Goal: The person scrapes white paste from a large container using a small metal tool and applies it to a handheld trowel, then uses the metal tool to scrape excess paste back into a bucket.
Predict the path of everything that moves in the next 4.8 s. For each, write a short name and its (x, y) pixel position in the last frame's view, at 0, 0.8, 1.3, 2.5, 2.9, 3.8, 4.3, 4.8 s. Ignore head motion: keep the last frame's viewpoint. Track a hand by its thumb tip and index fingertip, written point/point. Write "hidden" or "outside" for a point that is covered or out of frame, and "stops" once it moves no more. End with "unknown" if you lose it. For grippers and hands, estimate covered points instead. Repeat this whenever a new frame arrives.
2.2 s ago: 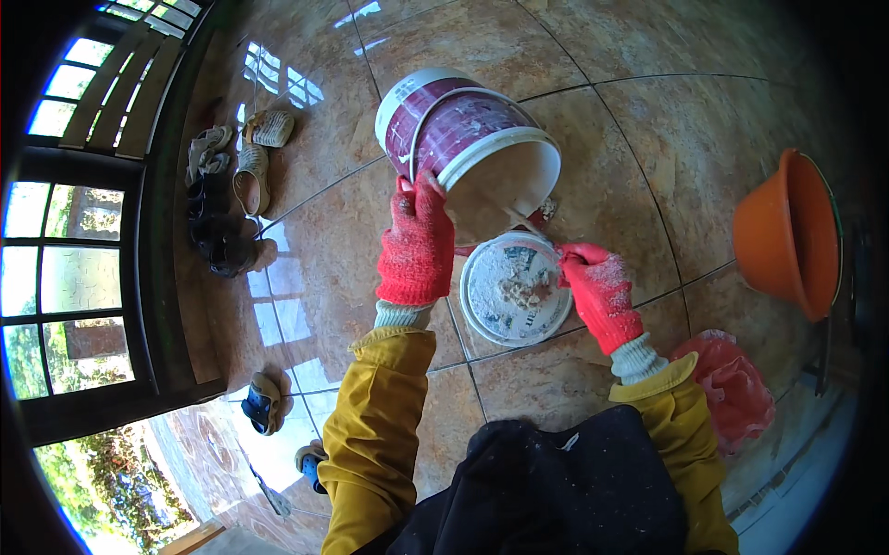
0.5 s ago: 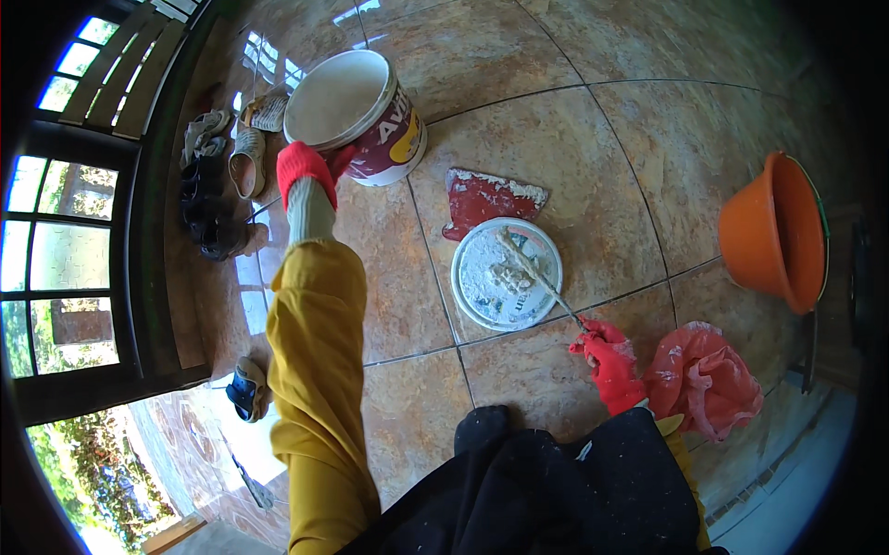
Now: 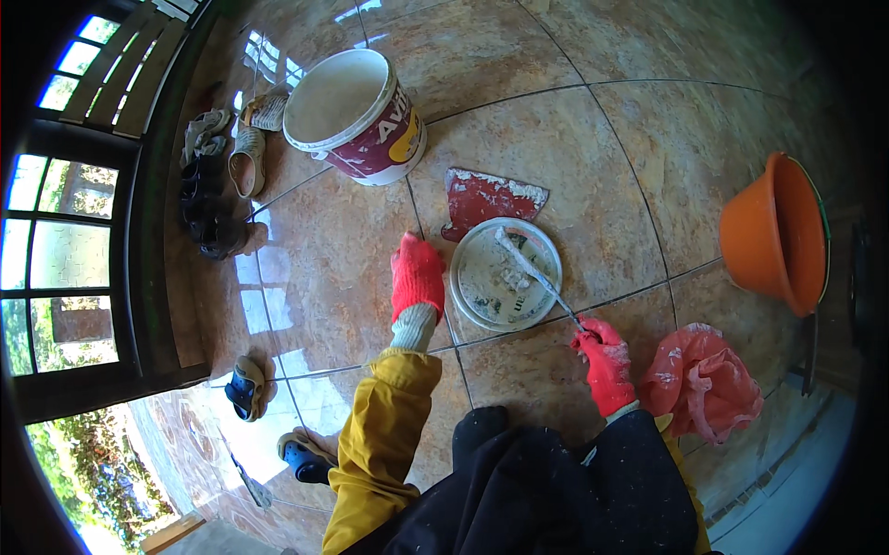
thin paste-coated metal rod: (540, 279) (549, 287) (544, 280) (544, 280) (544, 280) (544, 280) (544, 280) (502, 277)
red flat scraper trowel: (492, 200) (492, 200) (491, 195) (456, 151) (501, 152) (581, 280) (588, 270) (621, 259)
left hand: (423, 241)/(424, 249) (436, 212)/(452, 231) (430, 220)/(449, 231) (437, 188)/(431, 184) (501, 208)/(502, 219) (581, 347)/(566, 332) (571, 339)/(571, 320) (524, 323)/(545, 329)
right hand: (581, 334)/(580, 321) (598, 355)/(611, 332) (559, 234)/(568, 207) (544, 208)/(545, 185) (568, 211)/(541, 174) (592, 312)/(585, 306) (605, 307)/(595, 291) (644, 307)/(646, 297)

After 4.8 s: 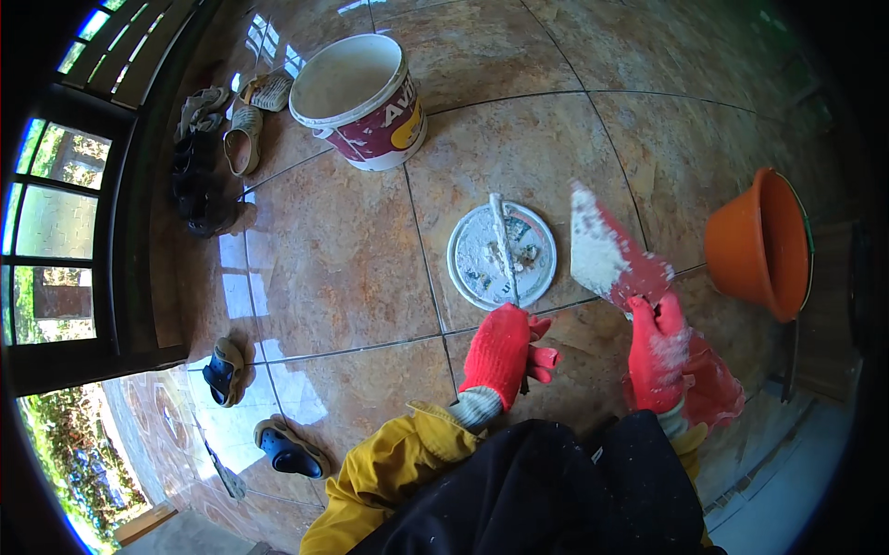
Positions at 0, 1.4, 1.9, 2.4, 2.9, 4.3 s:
thin paste-coated metal rod: (506, 258) (469, 276) (472, 280) (477, 276) (494, 289) (484, 301)
red flat scraper trowel: (615, 254) (536, 208) (548, 244) (533, 303) (539, 276) (539, 264)
left hand: (518, 310)/(537, 319) (464, 311)/(492, 329) (473, 312)/(487, 323) (488, 303)/(510, 323) (502, 331)/(520, 323) (478, 368)/(475, 340)
right hand: (636, 300)/(638, 291) (572, 228)/(561, 206) (591, 267)/(577, 242) (584, 346)/(559, 310) (580, 325)/(561, 285) (577, 306)/(560, 270)

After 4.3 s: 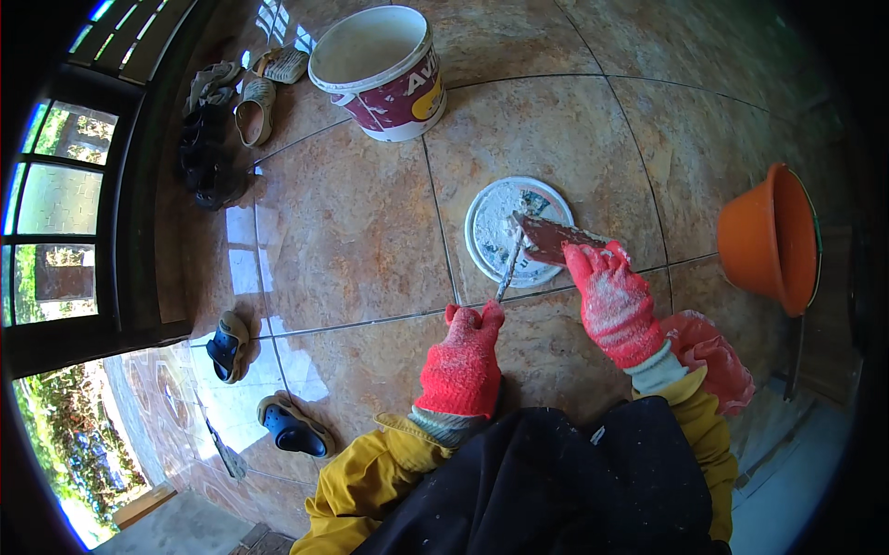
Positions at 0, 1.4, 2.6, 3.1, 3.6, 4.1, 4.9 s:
thin paste-coated metal rod: (510, 266) (501, 269) (515, 281) (529, 283) (530, 278) (529, 274) (511, 296)
red flat scraper trowel: (556, 240) (560, 262) (560, 258) (594, 239) (599, 259) (617, 265) (579, 236)
left hand: (494, 342)/(492, 313) (487, 311)/(512, 321) (496, 327)/(522, 315) (495, 337)/(520, 327) (494, 320)/(523, 314) (493, 319)/(520, 309) (483, 339)/(503, 367)
right hand: (594, 283)/(578, 245) (601, 312)/(587, 273) (592, 308)/(581, 267) (630, 229)/(633, 209) (635, 243)/(630, 229) (649, 250)/(647, 231) (619, 239)/(612, 214)

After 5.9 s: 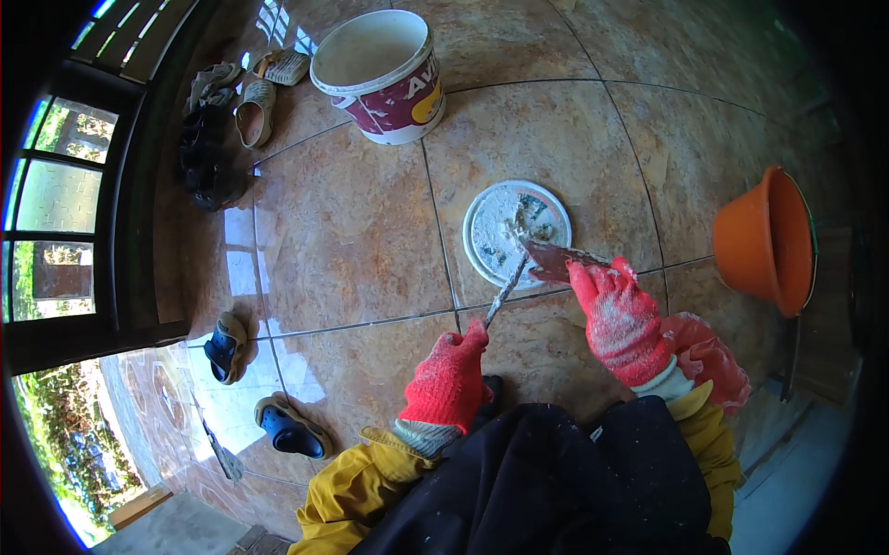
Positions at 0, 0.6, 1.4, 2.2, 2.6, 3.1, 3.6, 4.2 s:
white and maroon paint bucket: (379, 78) (379, 78) (379, 78) (379, 78) (441, 73) (477, 110) (485, 116) (486, 117)
thin paste-coated metal rod: (507, 289) (470, 258) (490, 249) (547, 182) (562, 149) (518, 98) (504, 156) (497, 146)
red flat scraper trowel: (560, 262) (583, 256) (587, 280) (581, 287) stops
left hand: (491, 348)/(475, 343) (458, 303)/(456, 320) (486, 306)/(502, 304) (295, 90)/(306, 97) (364, 76)/(360, 73) (423, 102)/(415, 105) (435, 117)/(425, 104) (429, 117)/(422, 101)
right hand: (600, 299)/(585, 263) (616, 246)/(617, 232) (619, 279)/(626, 263) (574, 252)/(561, 253) (626, 250)/(611, 204) (549, 151)/(548, 140) (535, 182)/(534, 174) (530, 178)/(527, 174)

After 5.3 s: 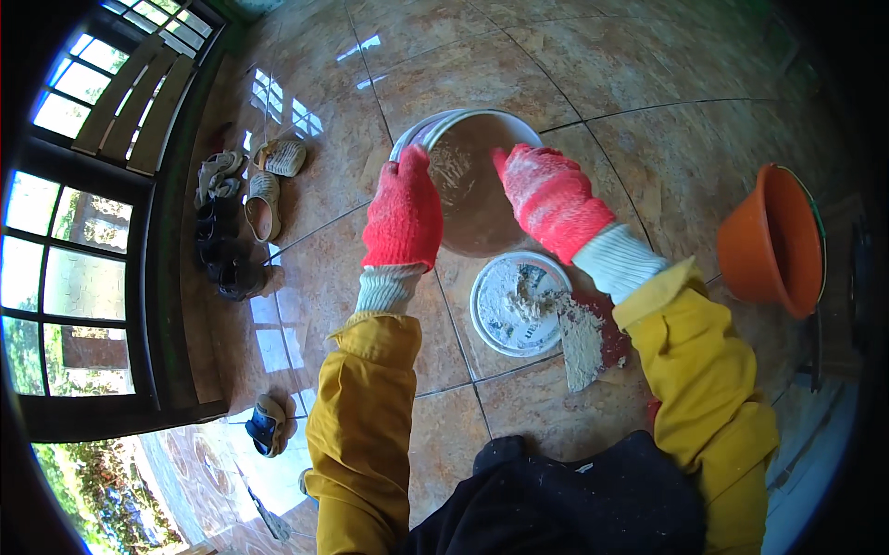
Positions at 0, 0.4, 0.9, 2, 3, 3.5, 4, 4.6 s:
white and maroon paint bucket: (469, 180) (483, 174) (482, 183) (492, 191) stops
thin paste-coated metal rod: hidden hidden (504, 211) hidden (485, 213) (498, 198) (525, 188) (488, 222)
left hand: (413, 179)/(411, 160) (439, 156)/(434, 144) (446, 166)/(439, 156) (459, 186)/(456, 165) (436, 186)/(432, 164) (448, 188)/(445, 166) (463, 186)/(460, 166) (450, 182)/(447, 162)
right hand: (525, 191)/(519, 181) (535, 200)/(534, 194) (540, 232)/(543, 225) (539, 236)/(541, 234) (529, 233)/(523, 227) (545, 228)/(537, 218) (551, 240)/(549, 234) (530, 257)/(528, 253)

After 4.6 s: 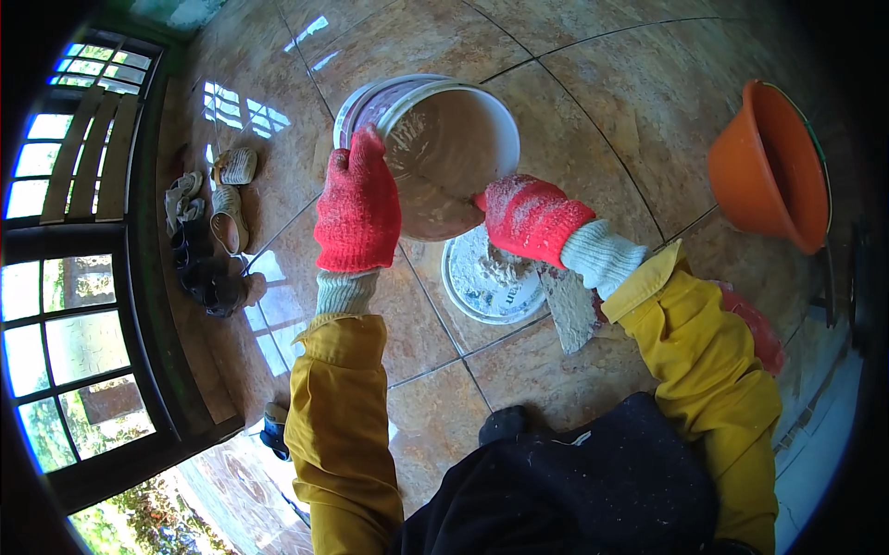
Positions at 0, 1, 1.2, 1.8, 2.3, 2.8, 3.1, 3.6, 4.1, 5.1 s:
thin paste-coated metal rod: (442, 187) (440, 184) (446, 174) (443, 168) (463, 150) (446, 181) (436, 199) (435, 207) (474, 180) (436, 201)
right hand: (495, 217)/(493, 211) (482, 213)/(483, 209) (491, 199)/(482, 184) (500, 201)/(484, 183) (500, 200)/(495, 192) (483, 225)/(483, 220) (483, 225)/(474, 217) (497, 234)/(474, 219) (521, 212)/(511, 200) (485, 243)/(483, 231)

